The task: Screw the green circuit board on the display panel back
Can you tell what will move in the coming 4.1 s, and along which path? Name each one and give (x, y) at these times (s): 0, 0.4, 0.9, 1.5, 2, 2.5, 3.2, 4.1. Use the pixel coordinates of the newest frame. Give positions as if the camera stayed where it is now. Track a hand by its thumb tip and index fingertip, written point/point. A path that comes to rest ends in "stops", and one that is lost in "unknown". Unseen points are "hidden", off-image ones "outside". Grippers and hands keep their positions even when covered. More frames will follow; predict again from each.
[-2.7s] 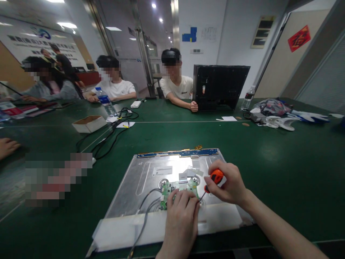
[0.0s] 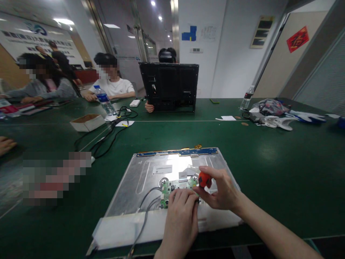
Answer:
left hand: (193, 203)/(200, 204) (195, 203)/(200, 202) (193, 204)/(199, 205) (193, 203)/(199, 202) (193, 204)/(200, 201) (214, 234)/(211, 217) (213, 253)/(208, 215) (213, 250)/(208, 216)

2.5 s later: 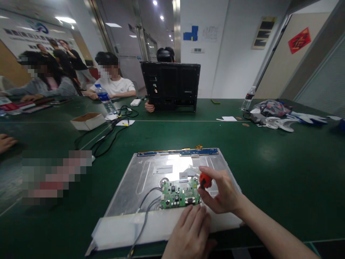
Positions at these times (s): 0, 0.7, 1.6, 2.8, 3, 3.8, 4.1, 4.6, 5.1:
left hand: (215, 236)/(212, 218) (213, 255)/(209, 217) (213, 252)/(208, 217) stops

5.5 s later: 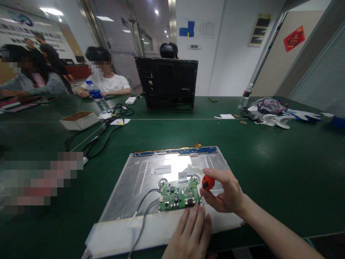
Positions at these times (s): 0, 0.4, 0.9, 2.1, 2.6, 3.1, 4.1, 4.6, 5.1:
left hand: (215, 253)/(209, 216) (216, 253)/(209, 217) (216, 253)/(209, 217) (216, 253)/(209, 218) (215, 249)/(209, 217) (215, 249)/(209, 217) (207, 237)/(209, 217) (216, 251)/(210, 217) (216, 253)/(210, 217)

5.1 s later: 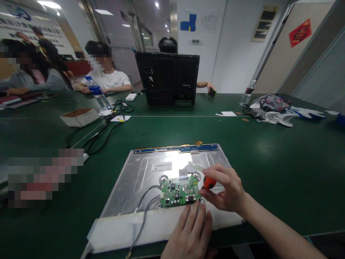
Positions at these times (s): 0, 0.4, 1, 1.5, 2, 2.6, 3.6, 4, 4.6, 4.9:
right hand: (203, 191)/(203, 176) (210, 186)/(204, 173) (212, 188)/(203, 172) (205, 189)/(203, 175) (211, 187)/(205, 174) (211, 187)/(205, 174) (205, 189)/(203, 178) (211, 186)/(203, 172) stops

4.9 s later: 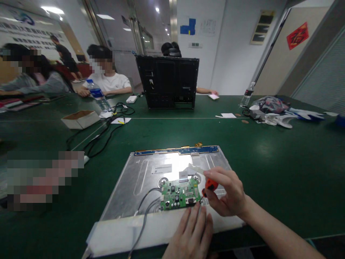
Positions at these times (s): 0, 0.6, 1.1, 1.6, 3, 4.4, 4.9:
left hand: (216, 252)/(211, 217) (215, 251)/(211, 217) (216, 251)/(211, 217) (209, 241)/(211, 217) (206, 238)/(211, 217) (215, 248)/(211, 217) (210, 241)/(211, 217)
right hand: (211, 189)/(205, 177) (207, 190)/(203, 185) (204, 197)/(205, 191) (203, 187)/(209, 186) (212, 188)/(208, 187) (204, 190)/(206, 187) (204, 190)/(206, 187)

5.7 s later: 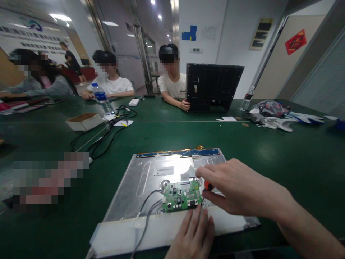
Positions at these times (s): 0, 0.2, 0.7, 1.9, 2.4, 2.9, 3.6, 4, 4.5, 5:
left hand: (211, 242)/(212, 219) (211, 241)/(212, 219) (210, 240)/(212, 219) (208, 239)/(212, 219) (214, 247)/(212, 219) (214, 247)/(212, 220) (210, 242)/(212, 219) (214, 248)/(212, 219) (212, 243)/(211, 219) (208, 238)/(212, 220)
right hand: (208, 192)/(205, 186) (203, 195)/(206, 187) (206, 189)/(205, 187) (210, 193)/(208, 190) (201, 195)/(208, 188) (200, 194)/(208, 186) (202, 191)/(206, 188) (201, 197)/(207, 187) stops

